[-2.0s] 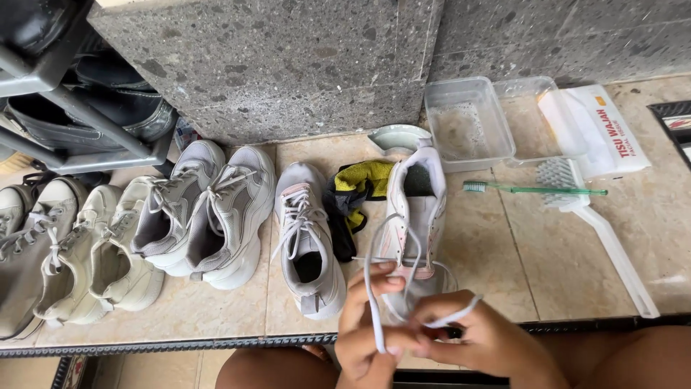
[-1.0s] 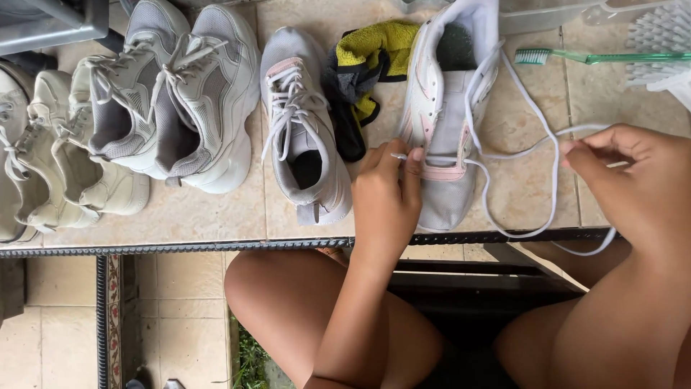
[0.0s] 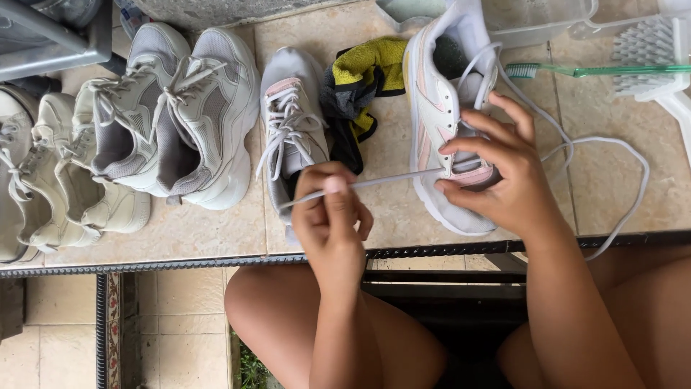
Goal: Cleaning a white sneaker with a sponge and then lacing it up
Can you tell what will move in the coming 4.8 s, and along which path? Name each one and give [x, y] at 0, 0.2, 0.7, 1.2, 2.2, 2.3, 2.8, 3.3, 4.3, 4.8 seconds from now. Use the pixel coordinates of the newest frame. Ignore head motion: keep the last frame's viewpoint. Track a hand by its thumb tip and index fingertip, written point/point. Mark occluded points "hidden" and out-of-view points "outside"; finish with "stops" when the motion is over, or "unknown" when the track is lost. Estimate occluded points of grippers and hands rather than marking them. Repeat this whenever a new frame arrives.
white shoelace: [556, 149] [512, 160] [493, 161] [519, 168] [544, 171] [510, 172] [499, 170] [542, 154] [553, 162] [547, 161]
left hand: [333, 180]/[347, 197] [338, 179]/[351, 194] [426, 176]/[415, 164] [422, 172]/[421, 170] [365, 176]/[372, 178] [403, 171]/[397, 170] [419, 175]/[412, 176] [420, 176]/[409, 189] [417, 173]/[414, 190] [362, 171]/[379, 189]
right hand: [440, 190]/[445, 155] [479, 177]/[485, 132] [506, 169]/[528, 129] [568, 126]/[584, 119] [440, 181]/[449, 140] [474, 162]/[485, 122] [504, 153]/[534, 112] [639, 135]/[645, 125] [425, 182]/[422, 160] [442, 182]/[443, 158]

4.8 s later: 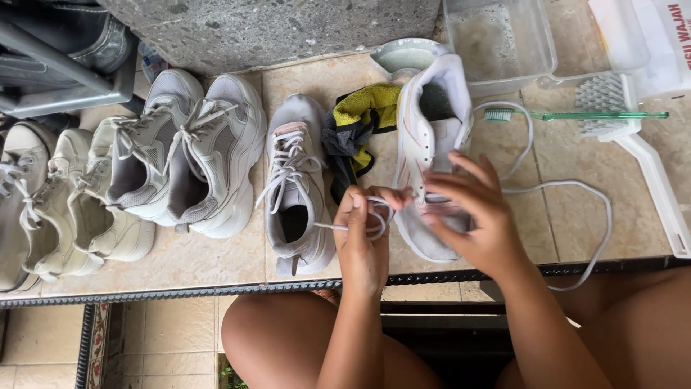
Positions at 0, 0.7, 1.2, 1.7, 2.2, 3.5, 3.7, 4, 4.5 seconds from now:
white shoelace: [518, 188] [517, 187] [539, 191] [504, 201] [519, 189] [481, 199] stops
left hand: [358, 198]/[373, 214] [407, 203]/[401, 178] [353, 213]/[348, 202] [393, 215]/[392, 201] [457, 247]/[479, 214] [481, 232]/[499, 230] [482, 242]/[490, 200] [496, 253]/[504, 207] [461, 253]/[499, 221]
right hand: [430, 208]/[430, 187] [419, 208]/[404, 182] [446, 205]/[433, 185] [580, 223]/[586, 239] [573, 226]/[564, 217] [497, 223]/[488, 205] [487, 233]/[491, 198] [489, 243]/[478, 225] [475, 256]/[455, 243]

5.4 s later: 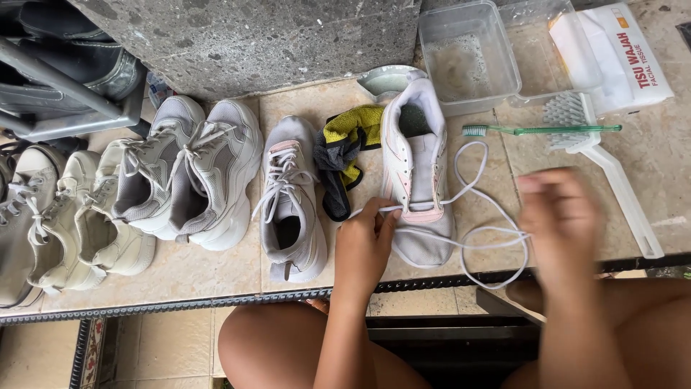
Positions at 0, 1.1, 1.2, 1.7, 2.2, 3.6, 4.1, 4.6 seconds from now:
white shoelace: [475, 216] [383, 210] [382, 209] [477, 240] [438, 249] [450, 333] [453, 359] outside
left hand: [398, 213]/[397, 208] [307, 211]/[331, 218] [320, 202]/[335, 197] [385, 205]/[389, 190] [489, 280]/[505, 264] outside unknown
right hand: [528, 184]/[525, 187] [412, 209]/[405, 187] [429, 203]/[425, 181] [668, 196]/[642, 166] [558, 259]/[539, 266] [478, 195]/[462, 175] [410, 271]/[392, 283] [466, 356]/[440, 363]

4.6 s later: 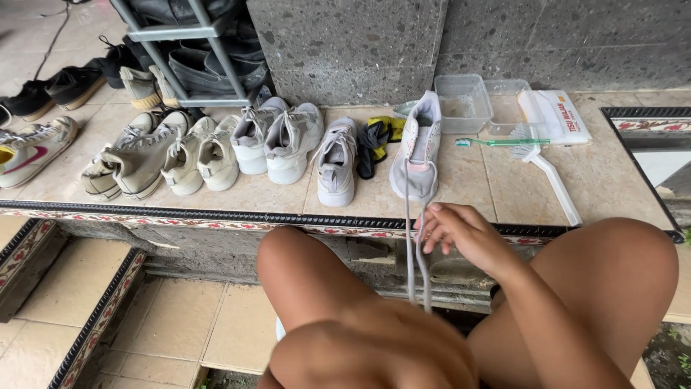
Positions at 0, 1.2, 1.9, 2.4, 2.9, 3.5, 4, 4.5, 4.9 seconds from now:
white shoelace: [417, 243] [456, 144] [482, 48] [448, 116] [431, 167] [429, 165] [439, 163] [433, 174] [441, 185]
left hand: outside outside outside [448, 43]/[444, 29] [421, 157]/[421, 159] [419, 157]/[420, 160] [432, 138]/[433, 138] [394, 127]/[397, 133] [407, 163]/[397, 170]
right hand: [432, 207]/[419, 228] outside outside [465, 49]/[460, 48] [445, 140]/[443, 142] [445, 142]/[442, 144] [445, 151]/[442, 152] [486, 132]/[483, 125] [527, 96]/[522, 97]

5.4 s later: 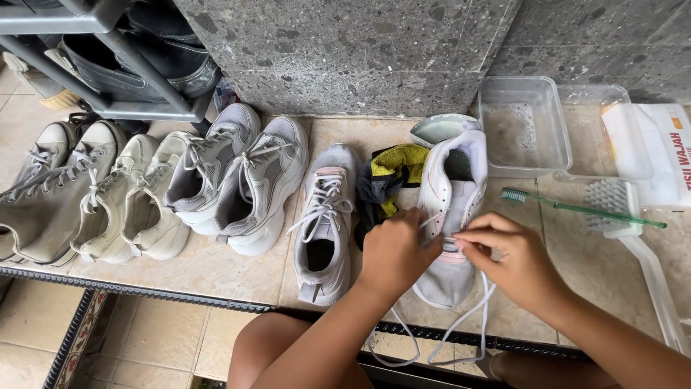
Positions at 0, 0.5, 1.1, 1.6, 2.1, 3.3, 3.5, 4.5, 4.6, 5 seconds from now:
left hand: [441, 241]/[421, 231] [433, 247]/[423, 228] [421, 237]/[428, 229] [422, 235]/[425, 229] [417, 223]/[413, 222] [432, 226]/[426, 226] [427, 227]/[428, 227] [431, 223]/[411, 221] [426, 222]/[410, 223] [417, 219]/[412, 214]
right hand: [464, 244]/[455, 238] [448, 240]/[441, 236] [438, 239]/[435, 234] [447, 239]/[436, 234] [446, 243]/[441, 234] [444, 242]/[440, 235] [443, 241]/[439, 234] [442, 240]/[437, 232] [441, 241]/[436, 233] [442, 248]/[437, 234]

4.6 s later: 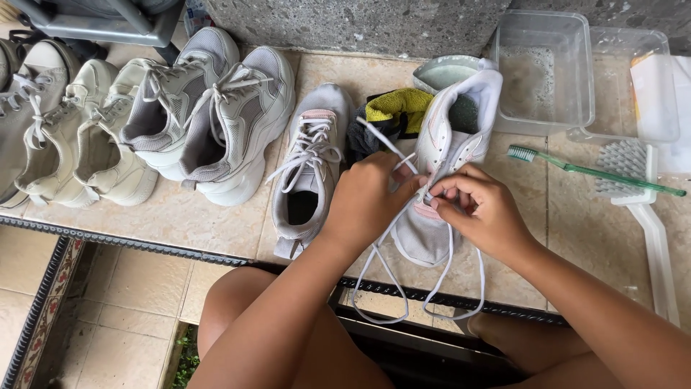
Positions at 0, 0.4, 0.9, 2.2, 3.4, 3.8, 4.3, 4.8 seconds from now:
white shoelace: [437, 281] [439, 280] [411, 208] [409, 176] [412, 181] [419, 173] [406, 168] [419, 173]
left hand: [423, 179]/[404, 180] [413, 175]/[408, 170] [415, 165]/[394, 167] [415, 180]/[403, 186] [417, 186]/[409, 197] [422, 192]/[414, 192] [405, 177]/[398, 173] [418, 185]/[413, 183]
right hand: [437, 202]/[432, 193] [437, 209]/[433, 194] [436, 210]/[433, 196] [435, 208]/[432, 196] [438, 208]/[436, 199] [433, 206]/[437, 198] [436, 209]/[435, 200] [434, 218]/[439, 212]

